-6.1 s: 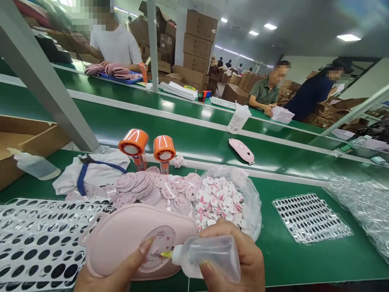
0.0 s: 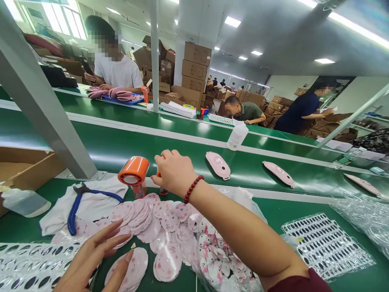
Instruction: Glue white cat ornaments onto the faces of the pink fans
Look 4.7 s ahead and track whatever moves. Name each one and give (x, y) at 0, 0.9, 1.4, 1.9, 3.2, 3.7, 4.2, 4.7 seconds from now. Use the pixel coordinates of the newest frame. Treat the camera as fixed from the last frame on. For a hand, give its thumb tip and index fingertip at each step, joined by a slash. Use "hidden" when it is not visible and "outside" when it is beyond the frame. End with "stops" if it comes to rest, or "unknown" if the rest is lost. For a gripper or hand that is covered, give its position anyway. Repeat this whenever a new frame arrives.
white cat ornament: hidden hidden (220, 245) (228, 237) hidden hidden hidden hidden
right hand: (150, 177)/(159, 167) (216, 257)/(211, 246) (226, 246)/(217, 245) (235, 235)/(230, 247) (233, 258)/(223, 252) (230, 261)/(223, 257) (228, 238)/(222, 225) (230, 245)/(220, 245)

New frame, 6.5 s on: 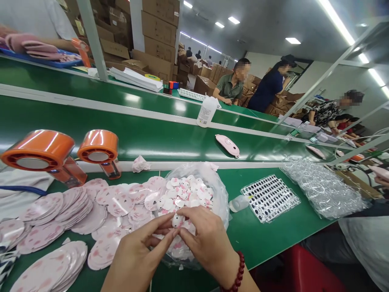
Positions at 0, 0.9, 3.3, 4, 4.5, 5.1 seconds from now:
left hand: (178, 230)/(175, 216) (173, 214)/(178, 222) (151, 248)/(159, 243) (157, 233)/(160, 223) (162, 231)/(166, 227) (168, 230)/(174, 220)
right hand: (182, 226)/(177, 215) (179, 228)/(175, 222) (177, 213)/(171, 201) (167, 211)/(166, 213) (184, 215)/(181, 210) (175, 230)/(175, 223)

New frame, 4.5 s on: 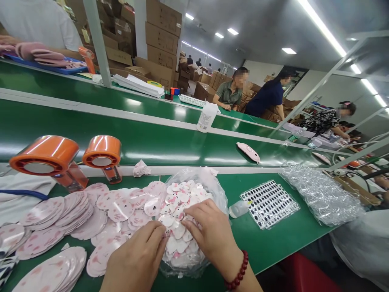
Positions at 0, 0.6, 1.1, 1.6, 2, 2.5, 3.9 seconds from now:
left hand: (163, 236)/(166, 232) (169, 235)/(174, 226) (162, 233)/(166, 220) (165, 234)/(171, 219) (174, 234)/(171, 213) (170, 229)/(169, 208) (175, 215)/(173, 212)
right hand: (184, 221)/(181, 216) (175, 235)/(175, 229) (169, 203)/(171, 200) (169, 224)/(172, 224) (172, 224)/(167, 222) (177, 195)/(172, 185) (180, 217)/(171, 211)

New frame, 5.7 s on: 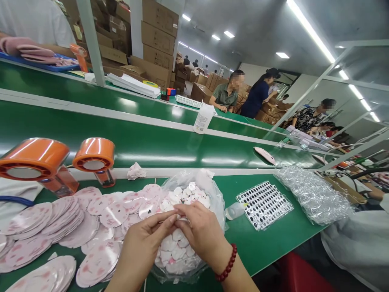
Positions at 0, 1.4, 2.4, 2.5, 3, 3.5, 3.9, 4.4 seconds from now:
white cat ornament: hidden hidden (173, 199) (173, 199) (178, 199) (181, 201) hidden hidden
left hand: (177, 217)/(177, 215) (176, 215)/(173, 205) (173, 200)/(170, 201) (172, 205)/(170, 200) (183, 208)/(180, 195) (186, 209)/(179, 199) (183, 212)/(179, 195) (185, 212)/(184, 200)
right hand: (179, 218)/(173, 209) (192, 192)/(185, 191) (183, 201)/(179, 192) (180, 204)/(176, 199) (177, 203)/(175, 200) (187, 196)/(181, 194) (187, 208)/(186, 204) (194, 207)/(188, 196)

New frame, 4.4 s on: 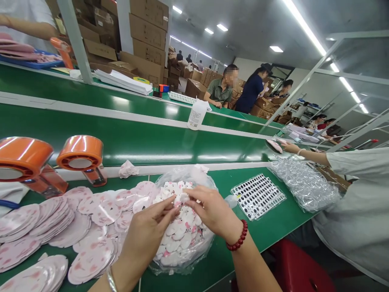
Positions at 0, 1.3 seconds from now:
white cat ornament: (182, 199) (171, 199)
left hand: (177, 208)/(176, 196) (171, 206)/(168, 203)
right hand: (186, 202)/(180, 192) (176, 199)/(171, 205)

